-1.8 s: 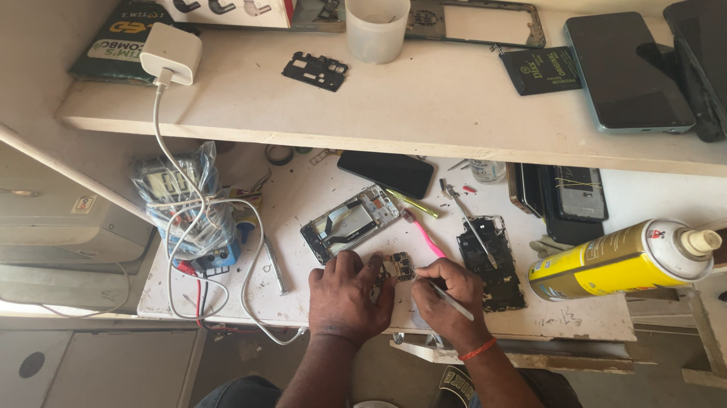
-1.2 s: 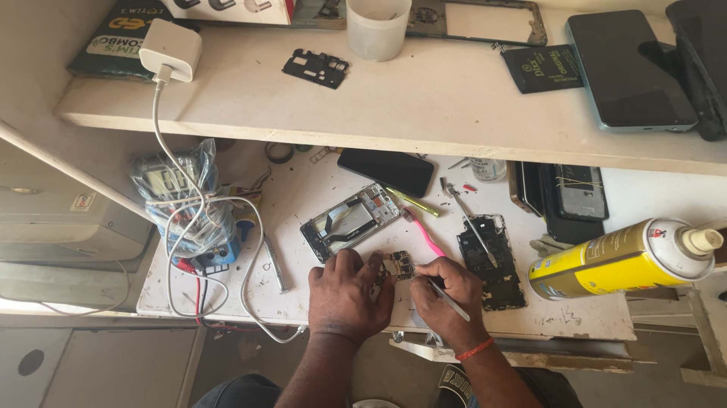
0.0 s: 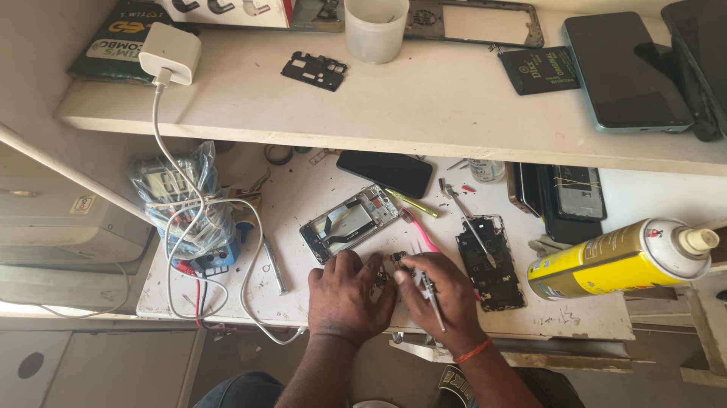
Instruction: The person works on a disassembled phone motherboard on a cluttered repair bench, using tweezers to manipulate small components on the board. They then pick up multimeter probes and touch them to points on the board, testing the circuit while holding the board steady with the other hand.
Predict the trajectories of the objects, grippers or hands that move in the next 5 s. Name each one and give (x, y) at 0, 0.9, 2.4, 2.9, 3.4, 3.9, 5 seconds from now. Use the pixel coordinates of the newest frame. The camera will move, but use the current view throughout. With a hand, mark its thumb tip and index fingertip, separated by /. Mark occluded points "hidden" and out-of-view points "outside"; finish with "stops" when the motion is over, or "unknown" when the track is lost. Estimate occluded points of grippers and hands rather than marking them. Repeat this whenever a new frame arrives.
metal tweezers: (432, 297) (408, 290) (436, 295) (428, 294) (431, 296) (408, 314) (443, 292)
left hand: (391, 285)/(379, 255) (378, 282)/(369, 259) (389, 287)/(373, 259) (385, 284)/(367, 260) (376, 280)/(367, 260) stops
right hand: (402, 276)/(407, 260) (390, 278)/(394, 269) (417, 287)/(405, 262) (399, 280)/(394, 265) (410, 276)/(398, 264) (391, 291)/(381, 278) (428, 279)/(430, 247)

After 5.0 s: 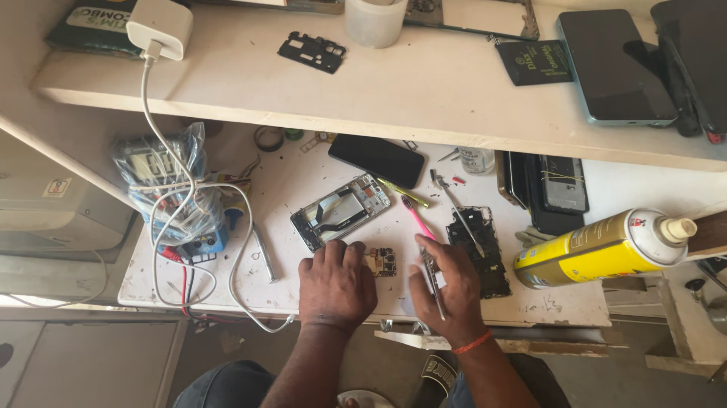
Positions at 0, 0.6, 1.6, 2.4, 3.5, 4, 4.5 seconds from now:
metal tweezers: (433, 281) (414, 265) (415, 235) (413, 250) stops
red multimeter probe: hidden hidden hidden (208, 329) (168, 327) outside hidden
black multimeter probe: hidden hidden hidden hidden (149, 337) (258, 404) outside
left hand: (365, 270)/(359, 248) (368, 267)/(360, 249) (359, 250)/(350, 243) (248, 315)/(236, 316) (145, 316)/(166, 319) (224, 347)/(262, 323) outside/(328, 383)
right hand: (418, 269)/(420, 237) (401, 279)/(408, 252) (394, 269)/(401, 248) (387, 270)/(400, 242) (297, 365)/(311, 304) (283, 348)/(271, 362) (346, 336)/(322, 344)

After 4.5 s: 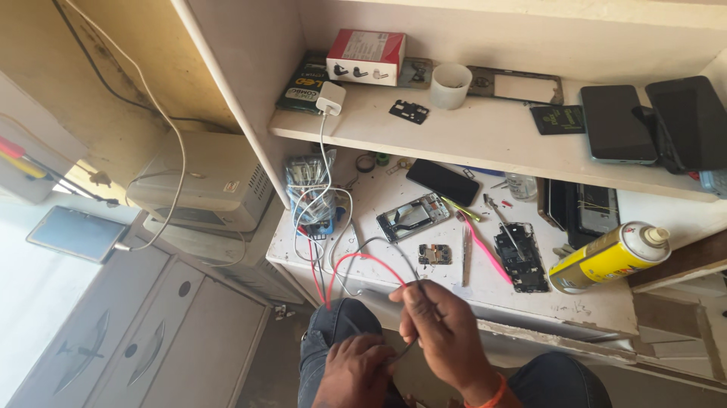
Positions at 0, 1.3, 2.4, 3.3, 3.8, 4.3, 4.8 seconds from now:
red multimeter probe: hidden (439, 376) (479, 386) (469, 374) (462, 312) (456, 307) (469, 284)
black multimeter probe: (393, 358) (450, 390) (410, 343) (415, 343) (412, 273) (420, 278) (428, 274)
left hand: (389, 371)/(390, 351) (456, 403)/(452, 392) (423, 349)/(403, 335) (433, 346)/(415, 335) (428, 272)/(420, 267) (433, 277)/(425, 266) (439, 269)/(437, 251)
right hand: (412, 295)/(393, 303) (457, 383)/(457, 372) (460, 372)/(466, 354) (456, 360)/(462, 353) (450, 303)/(455, 289) (444, 291)/(447, 274) (456, 271)/(462, 260)

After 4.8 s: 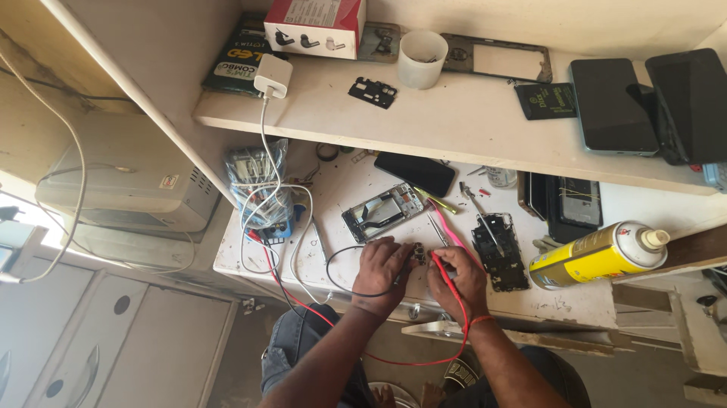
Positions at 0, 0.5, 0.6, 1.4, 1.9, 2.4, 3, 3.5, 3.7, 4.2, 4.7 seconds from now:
red multimeter probe: (445, 277) (438, 284) (435, 288) (435, 288) (444, 288) (437, 279) (433, 292) stops
right hand: (432, 264)/(437, 252) (427, 266)/(427, 255) (425, 266)/(422, 255) (421, 262)/(425, 255) (435, 277)/(438, 260) (426, 272)/(430, 266) stops

